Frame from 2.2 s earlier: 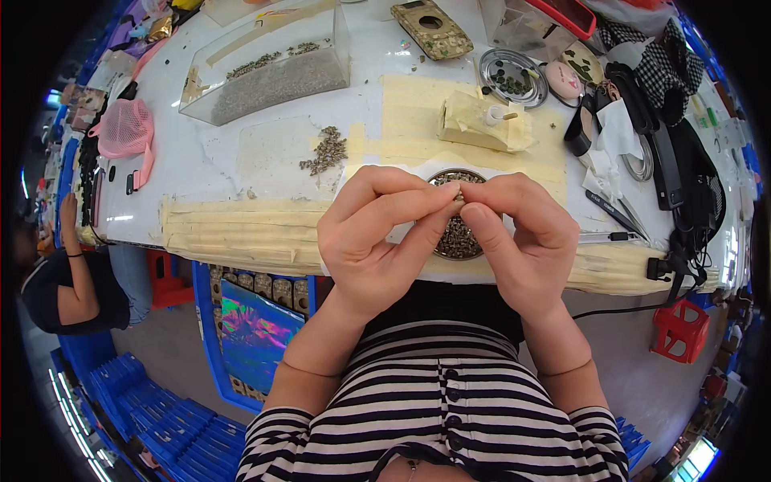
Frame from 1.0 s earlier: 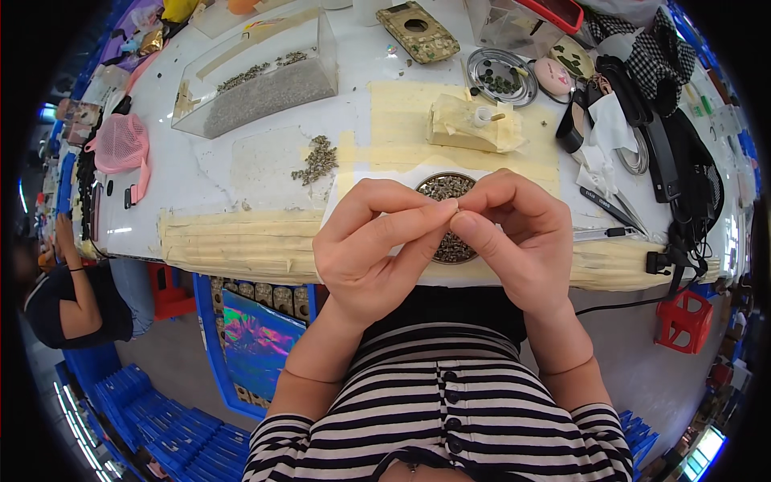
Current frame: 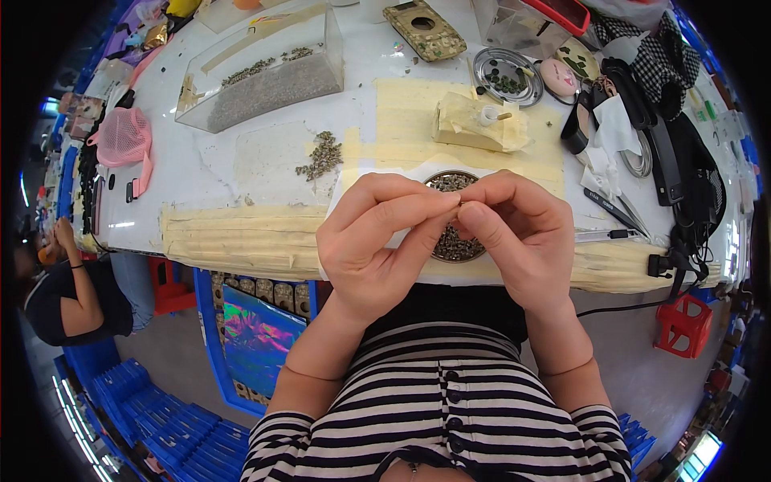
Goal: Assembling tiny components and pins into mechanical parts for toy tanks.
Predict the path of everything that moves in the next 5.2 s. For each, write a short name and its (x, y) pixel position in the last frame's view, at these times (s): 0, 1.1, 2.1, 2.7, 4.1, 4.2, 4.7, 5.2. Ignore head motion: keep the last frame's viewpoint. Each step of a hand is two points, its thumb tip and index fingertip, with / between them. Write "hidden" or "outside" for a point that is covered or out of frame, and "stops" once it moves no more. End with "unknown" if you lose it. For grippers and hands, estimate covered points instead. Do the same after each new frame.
tiny camouflage tank part: (459, 205) hidden (460, 212) (458, 195) (454, 194) (456, 193) (449, 193) (442, 189)
needle glue applicator with tan handle: (504, 116) (504, 116) (504, 116) (504, 116) (504, 116) (504, 116) (504, 116) (523, 158)
left hand: (445, 210)/(449, 191) (432, 209)/(434, 187) (444, 213)/(453, 190) (446, 203)/(445, 184) (447, 204)/(440, 186) (447, 203)/(444, 186) (439, 204)/(439, 183) (432, 207)/(434, 184)
right hand: (459, 214)/(456, 203) (455, 207)/(452, 181) (461, 209)/(452, 199) (464, 225)/(471, 201) (463, 220)/(461, 187) (463, 219)/(463, 186) (518, 121)/(527, 107) (527, 153)/(525, 149)

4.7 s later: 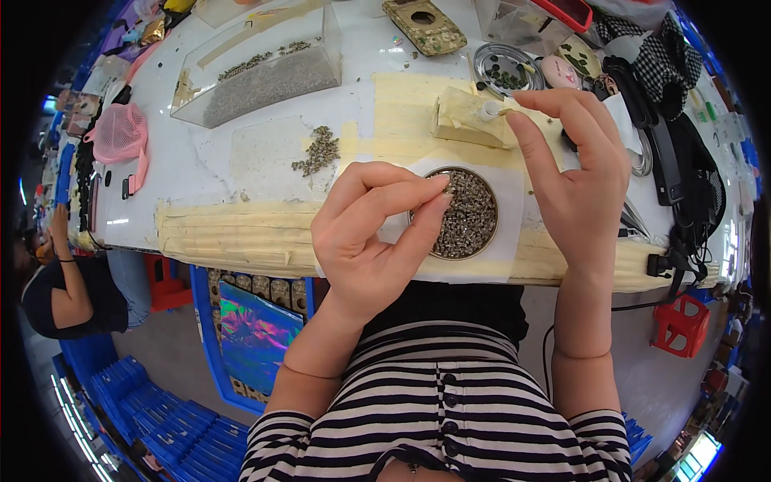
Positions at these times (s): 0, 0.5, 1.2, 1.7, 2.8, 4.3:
needle glue applicator with tan handle: (504, 112) (525, 155) (504, 164) (503, 164) (504, 168) (507, 110)
right hand: (520, 117)/(529, 104) (529, 150)/(527, 146) (502, 157)/(506, 155) (499, 157)/(505, 156) (497, 159)/(511, 163) (447, 214)/(447, 186)

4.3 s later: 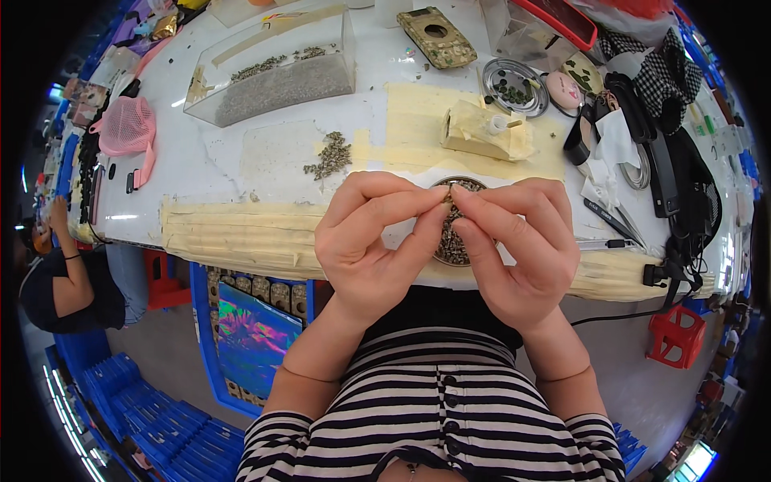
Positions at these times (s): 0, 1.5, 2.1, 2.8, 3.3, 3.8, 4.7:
tiny camouflage tank part: (448, 198) hidden (478, 224) hidden hidden hidden (443, 274)
left hand: (440, 211)/(439, 190) (450, 220)/(457, 200) (464, 231)/(468, 200) (555, 354)/(553, 368) (537, 370)/(537, 377) (527, 380)/(529, 382) (415, 311)/(410, 294)
right hand: (455, 221)/(456, 194) (459, 225)/(460, 209) (493, 214)/(488, 216) (115, 378)/(137, 385) (122, 401)/(141, 403) (127, 419)/(150, 429) (446, 272)/(453, 273)

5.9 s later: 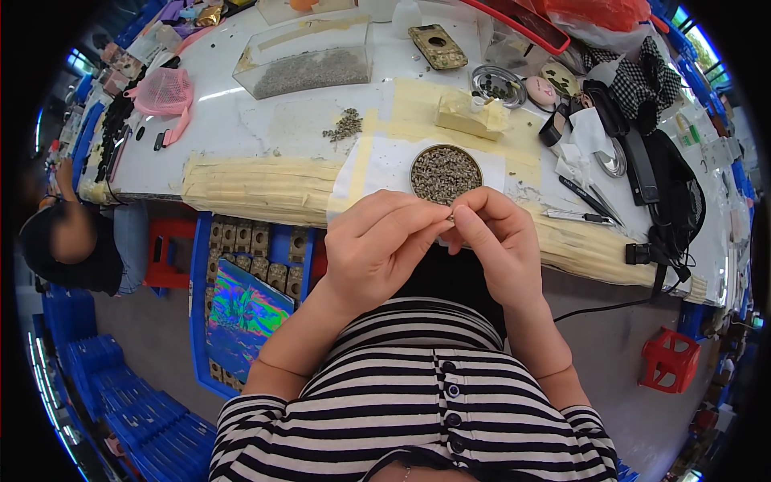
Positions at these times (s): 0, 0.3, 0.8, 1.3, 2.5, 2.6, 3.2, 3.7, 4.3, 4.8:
tiny camouflage tank part: (451, 217) (447, 208) (447, 206) hidden hidden hidden (445, 194) (454, 202) (451, 202) (440, 182)
left hand: (438, 221)/(440, 208) (434, 210)/(436, 197) (430, 208)/(438, 190) (429, 223)/(440, 199) (441, 214)/(456, 188) (441, 219)/(457, 191) (431, 203)/(435, 183) (439, 207)/(443, 186) (435, 206)/(440, 185) (428, 191)/(430, 172)
right hand: (457, 213)/(446, 215) (451, 213)/(454, 204) (448, 216)/(444, 203) (446, 222)/(447, 209) (458, 209)/(456, 204) (458, 212)/(457, 207) (450, 212)/(451, 193) (453, 209)/(451, 199) (446, 212)/(443, 201) (446, 205)/(448, 184)

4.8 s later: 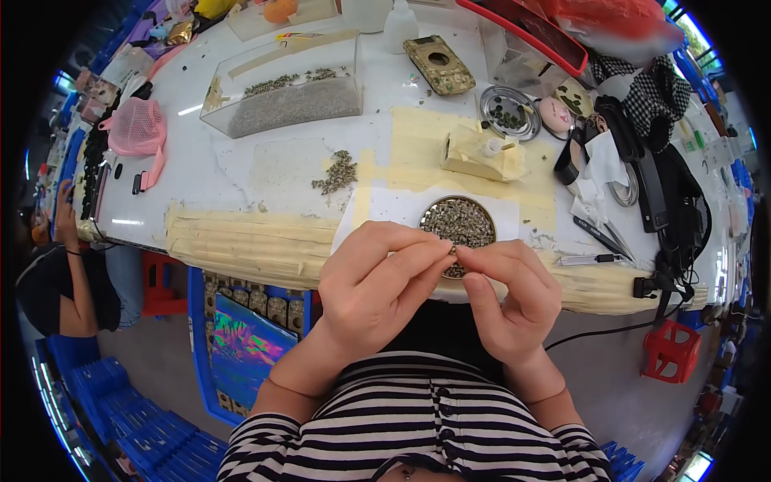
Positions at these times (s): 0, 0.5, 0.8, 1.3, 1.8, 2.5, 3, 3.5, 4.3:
tiny camouflage tank part: (453, 249) (480, 275) (468, 254) (473, 249) (467, 243) (475, 248) (472, 243) (469, 240) (475, 246)
left hand: (439, 258)/(443, 244) (458, 280)/(472, 263) (454, 264)/(457, 245) (453, 259)/(465, 235) (454, 255)/(460, 234) (458, 254)/(466, 235) (459, 251)/(464, 233) (456, 249)/(461, 231) (460, 252)/(467, 233)
right hand: (459, 272)/(462, 253) (475, 278)/(483, 267) (471, 272)/(480, 254) (466, 260)/(472, 241) (461, 259)/(468, 234) (462, 257)/(471, 236) (468, 254)/(474, 235) (471, 255)/(480, 237) (468, 250)/(471, 236)

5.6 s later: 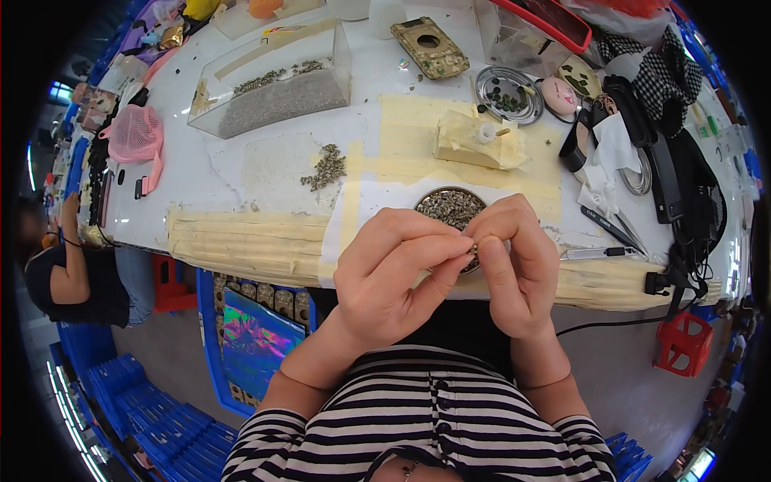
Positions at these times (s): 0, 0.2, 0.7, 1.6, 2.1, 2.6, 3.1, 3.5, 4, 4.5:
tiny camouflage tank part: (473, 248) (459, 232) (472, 237) (469, 234) (462, 225) (463, 229) (466, 233) (473, 237) (462, 224) (452, 200)
left hand: (458, 252)/(462, 238) (445, 237)/(447, 225) (455, 244)/(464, 224) (455, 238)/(462, 222) (449, 231)/(451, 216) (451, 232)/(455, 217) (447, 239)/(461, 222) (453, 243)/(464, 228) (448, 230)/(445, 218) (442, 207)/(444, 192)
right hand: (475, 240)/(476, 244) (482, 245)/(476, 236) (465, 248)/(468, 233) (468, 246)/(474, 228) (471, 243)/(477, 223) (464, 238)/(464, 222) (460, 239)/(463, 228) (463, 243)/(471, 234) (465, 238)/(470, 222) (514, 137)/(522, 129)

